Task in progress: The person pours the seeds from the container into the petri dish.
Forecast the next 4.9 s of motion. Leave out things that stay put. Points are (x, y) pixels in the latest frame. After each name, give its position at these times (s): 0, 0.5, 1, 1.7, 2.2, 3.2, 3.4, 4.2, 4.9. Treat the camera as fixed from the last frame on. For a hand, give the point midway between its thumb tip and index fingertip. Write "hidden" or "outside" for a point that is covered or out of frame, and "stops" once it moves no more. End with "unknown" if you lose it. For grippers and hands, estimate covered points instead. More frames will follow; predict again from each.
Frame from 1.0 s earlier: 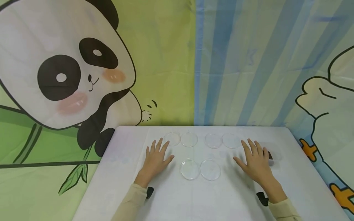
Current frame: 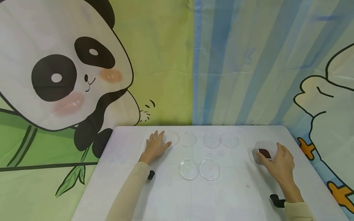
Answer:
clear plastic seed container: (264, 153) (264, 153) (265, 152) (262, 151) (250, 144) (214, 132) (206, 131) (189, 130) (183, 130)
right hand: (268, 149) (270, 154) (270, 154) (266, 151) (253, 142) (213, 134) (207, 132) (189, 130) (181, 130)

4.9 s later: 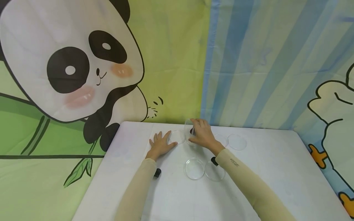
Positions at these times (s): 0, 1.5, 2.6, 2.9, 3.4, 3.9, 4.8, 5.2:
right hand: (189, 130) (183, 131) stops

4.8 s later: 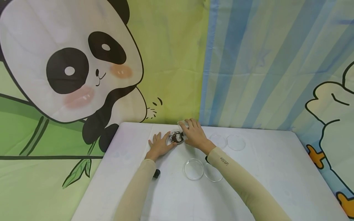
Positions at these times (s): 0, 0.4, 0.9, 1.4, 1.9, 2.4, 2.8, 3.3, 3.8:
clear plastic seed container: (184, 130) (184, 130) (184, 130) (185, 130) (187, 129) (199, 129) (216, 133) (240, 141) (256, 144)
right hand: (181, 132) (181, 132) (180, 132) (181, 133) (185, 129) (198, 129) (216, 133) (241, 140) (260, 144)

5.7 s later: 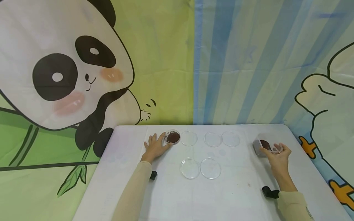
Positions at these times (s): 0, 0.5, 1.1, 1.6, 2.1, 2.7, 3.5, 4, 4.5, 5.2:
right hand: (271, 146) (269, 146) (270, 145) (272, 138) (255, 132) (227, 130) (195, 131) (190, 137) stops

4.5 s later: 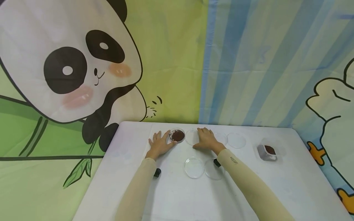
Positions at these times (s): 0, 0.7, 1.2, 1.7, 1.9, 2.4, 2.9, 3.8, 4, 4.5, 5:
clear petri dish lid: (193, 138) (193, 137) (193, 137) (192, 135) (192, 134) (188, 131) (182, 131) (176, 131) (176, 132) stops
right hand: (194, 138) (194, 136) (193, 134) (190, 132) (189, 131) (183, 129) (179, 129) (174, 129) (173, 128) (172, 129) (171, 131)

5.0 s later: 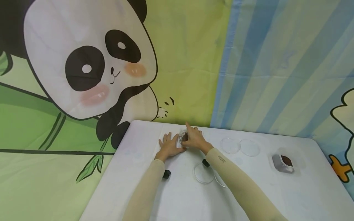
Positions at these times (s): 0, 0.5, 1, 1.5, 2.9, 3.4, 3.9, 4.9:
left hand: (180, 141) (180, 142) (184, 141) (196, 156) (223, 153) (225, 147) stops
right hand: (182, 133) (182, 134) (193, 135) (216, 153) (266, 164) (282, 164) (293, 163) (291, 162)

